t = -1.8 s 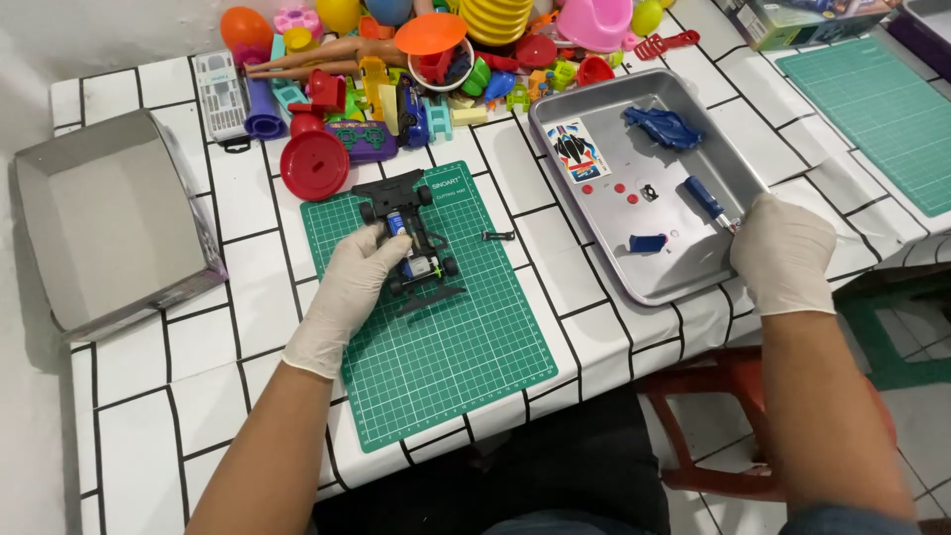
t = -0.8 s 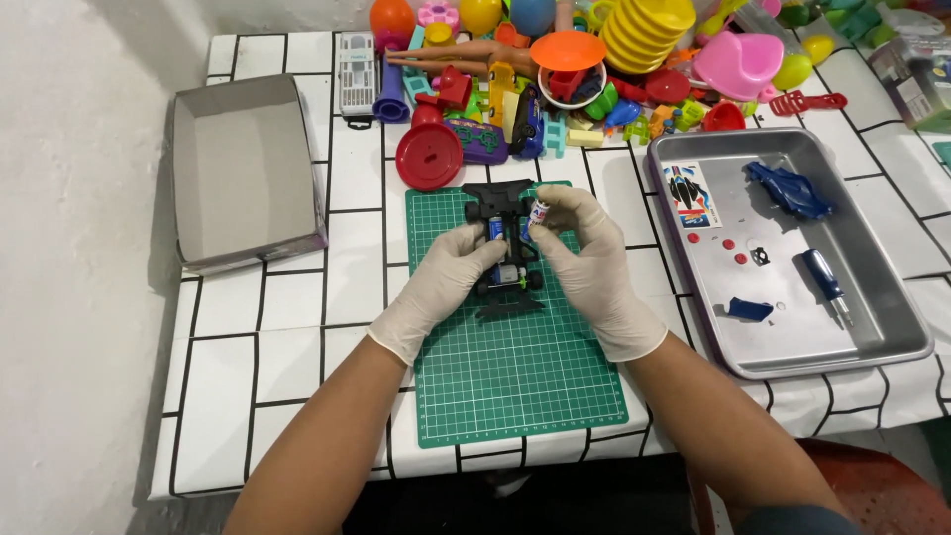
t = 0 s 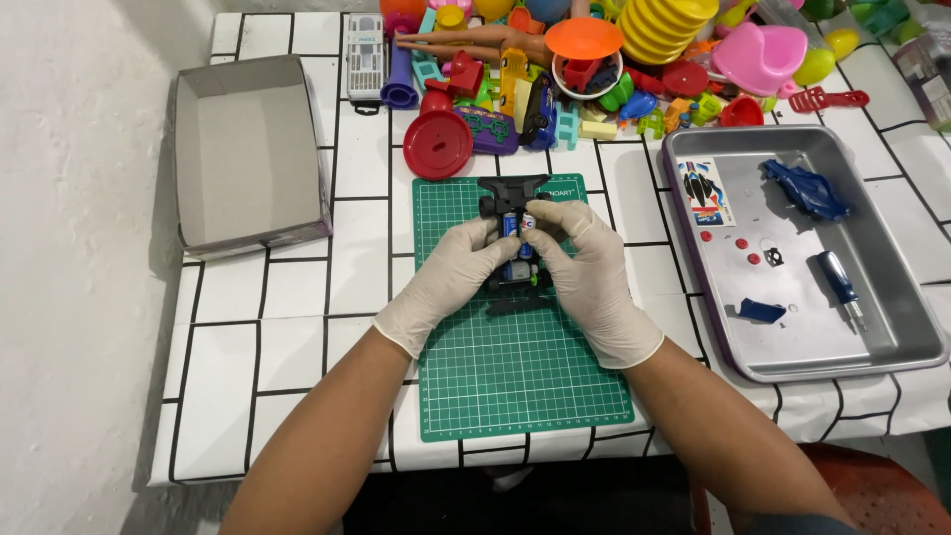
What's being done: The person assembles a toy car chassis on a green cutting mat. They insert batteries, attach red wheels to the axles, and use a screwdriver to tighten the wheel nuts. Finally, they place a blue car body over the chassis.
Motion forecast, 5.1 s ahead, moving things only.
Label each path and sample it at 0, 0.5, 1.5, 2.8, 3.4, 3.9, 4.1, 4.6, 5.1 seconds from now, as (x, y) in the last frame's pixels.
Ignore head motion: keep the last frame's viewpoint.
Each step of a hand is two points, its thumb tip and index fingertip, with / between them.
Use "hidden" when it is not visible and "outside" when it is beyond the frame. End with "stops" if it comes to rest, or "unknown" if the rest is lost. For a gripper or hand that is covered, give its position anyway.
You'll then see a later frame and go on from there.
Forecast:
blue and white battery: (510, 227) (509, 231) (510, 236) (527, 245) (526, 246) (526, 246) (518, 240) (502, 228) (512, 232)
blue and white battery: (528, 227) (523, 238) (524, 233) (540, 247) (538, 248) (540, 248) (532, 241) (516, 227) (524, 228)
left hand: (535, 240)/(536, 227) (532, 243)/(535, 229) (536, 256)/(530, 236) (550, 279)/(506, 197) (544, 277)/(506, 197) (544, 274)/(513, 201) (538, 261)/(504, 196) (530, 243)/(506, 202) (512, 238)/(514, 203)
right hand: (524, 232)/(529, 205) (526, 234)/(525, 210) (517, 242)/(529, 215) (533, 227)/(546, 213) (531, 226)/(541, 212) (536, 224)/(544, 208) (561, 197)/(556, 179) (525, 238)/(519, 210) (521, 240)/(523, 210)

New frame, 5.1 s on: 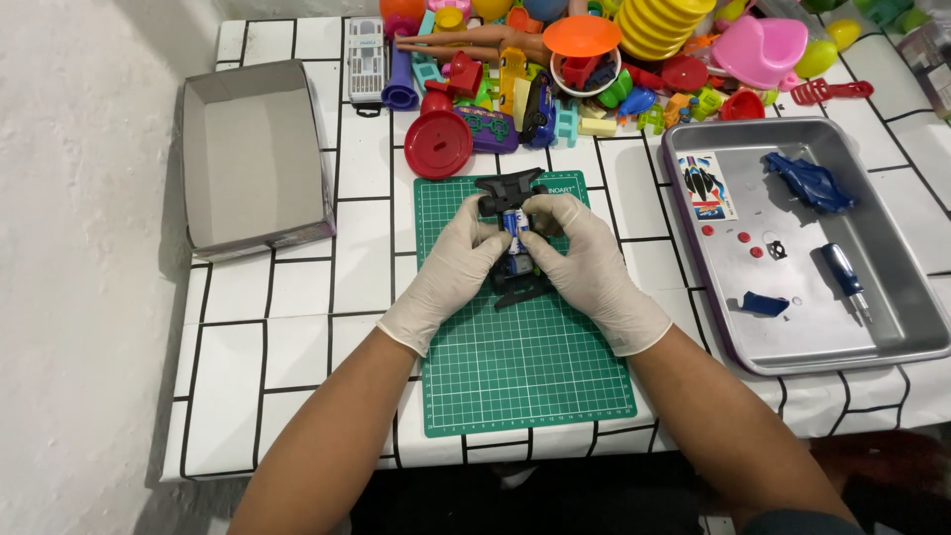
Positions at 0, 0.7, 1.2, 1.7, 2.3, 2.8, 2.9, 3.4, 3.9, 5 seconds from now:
blue and white battery: (510, 227) (510, 226) (514, 224) (532, 213) (763, 226) (844, 311) (844, 308) (816, 331) stops
blue and white battery: (522, 223) (563, 208) (546, 238) (567, 225) (743, 259) hidden hidden hidden (860, 318) (860, 318)
left hand: (512, 234)/(513, 200) (508, 231)/(508, 197) (503, 232)/(503, 198) (506, 224)/(504, 200) (496, 225)/(483, 183) (490, 225)/(480, 190) (489, 225)/(481, 189) (492, 228)/(484, 195) (498, 230)/(485, 193) (497, 229)/(478, 178)
right hand: (521, 236)/(522, 206) (558, 216)/(553, 187) (508, 247)/(525, 232) (526, 228)/(530, 223) (743, 232)/(730, 215) (844, 317)/(833, 306) (842, 313)/(833, 302) (837, 291)/(868, 258) (555, 319)/(558, 242) (533, 312)/(544, 238)

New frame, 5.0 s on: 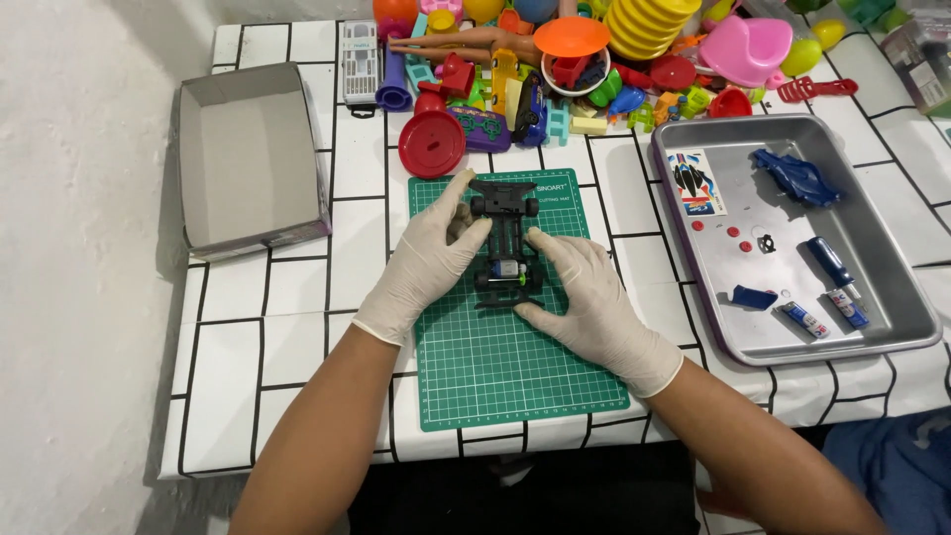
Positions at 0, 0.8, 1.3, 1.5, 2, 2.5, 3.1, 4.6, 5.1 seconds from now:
small red roller wheel: (746, 247) (746, 247) (746, 247) (746, 247) hidden hidden (532, 198) (530, 208) (530, 208)
left hand: (487, 224)/(469, 174) (482, 210)/(468, 184) (459, 194)/(467, 187) (459, 196)/(469, 186) (450, 189)/(462, 178) (498, 218)/(505, 198) (499, 232)/(505, 208) stops
right hand: (525, 307)/(534, 232) (527, 319)/(524, 252) (542, 272)/(543, 261) (611, 237)/(611, 234) (745, 251)/(746, 242) (658, 227)/(664, 205) (532, 209)/(524, 186) (534, 223)/(528, 203) (549, 229)/(546, 214)

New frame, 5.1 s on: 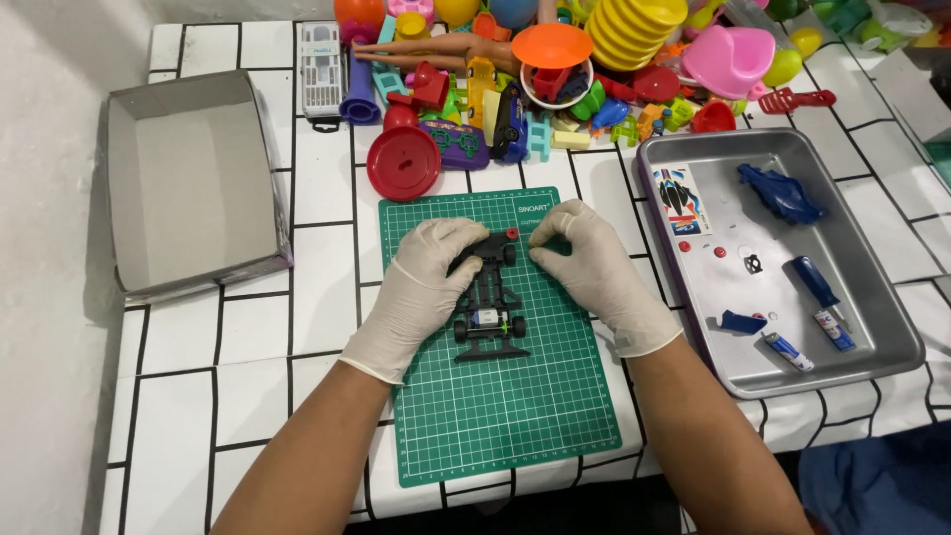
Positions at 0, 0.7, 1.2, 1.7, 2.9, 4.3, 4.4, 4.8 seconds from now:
left hand: (483, 261)/(488, 234) (484, 259)/(489, 238) (488, 262)/(487, 236) (487, 260)/(486, 235) (499, 249)/(502, 243) (500, 251)/(500, 249) (497, 249)/(494, 244) (508, 270)/(497, 229)
right hand: (534, 256)/(531, 240) (761, 223)/(736, 203) (739, 227)/(741, 218) (734, 229)/(732, 224) (505, 240)/(497, 249) (500, 250)/(504, 247) (509, 243)/(512, 242) (524, 229)/(521, 221)

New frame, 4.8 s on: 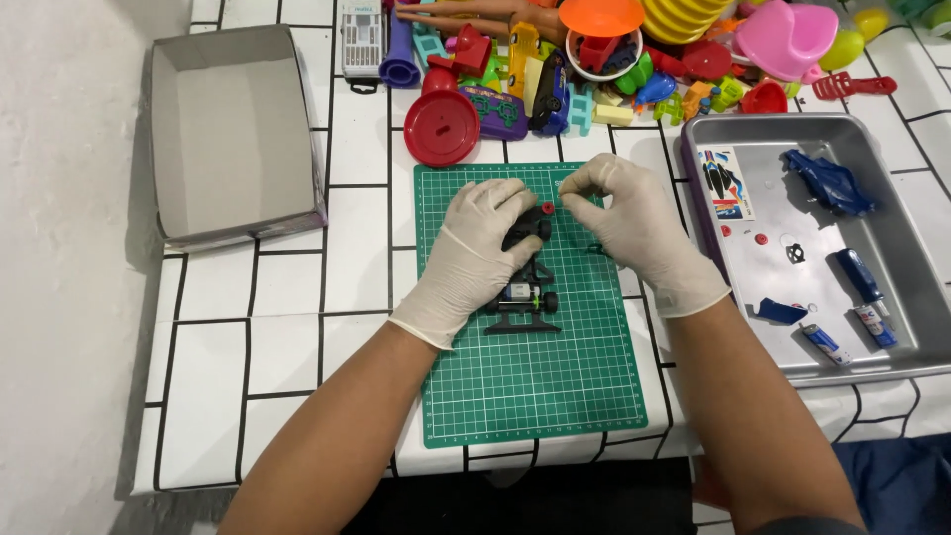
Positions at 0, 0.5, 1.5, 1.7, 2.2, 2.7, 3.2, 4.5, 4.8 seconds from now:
right hand: (564, 202)/(562, 192) (559, 207)/(555, 201) (544, 199)/(542, 201) (548, 195)/(545, 198) (551, 197)/(550, 196) (549, 193)/(551, 199) (558, 201)/(557, 192) (556, 195)/(553, 199) (553, 198)/(554, 203)

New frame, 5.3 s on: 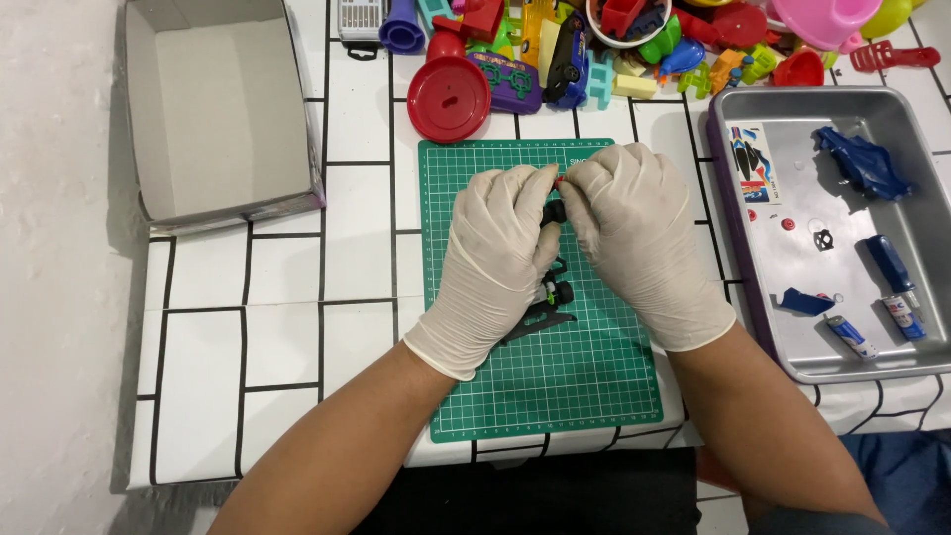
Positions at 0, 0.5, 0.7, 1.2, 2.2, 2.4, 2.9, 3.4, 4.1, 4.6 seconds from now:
small red roller wheel: (560, 181) (562, 183) (562, 182) (561, 183) (571, 206) (571, 206) (571, 206) (571, 206) hidden hidden
small red roller wheel: (752, 215) (752, 215) (752, 215) (752, 215) (752, 215) (752, 215) hidden hidden (525, 193) (505, 196)
tiny metal screw: hidden (562, 183) (562, 182) (565, 190) (571, 205) (571, 205) (571, 205) (571, 205) hidden hidden
left hand: (555, 216)/(554, 164) (553, 216)/(551, 163) (556, 217)/(551, 163) (558, 216)/(557, 165) (565, 235)/(559, 193) (558, 226)/(558, 196) (511, 189)/(511, 162) (491, 181)/(496, 165) (495, 174)/(492, 175) (495, 190)/(497, 200)
right hand: (571, 177)/(576, 182) (586, 188)/(587, 179) (574, 190)/(574, 180) (576, 182)/(576, 184) (810, 235)/(805, 226) (797, 226)/(795, 220) (756, 224)/(750, 218) (765, 230)/(764, 229) (524, 209)/(514, 174) (494, 205)/(487, 178)

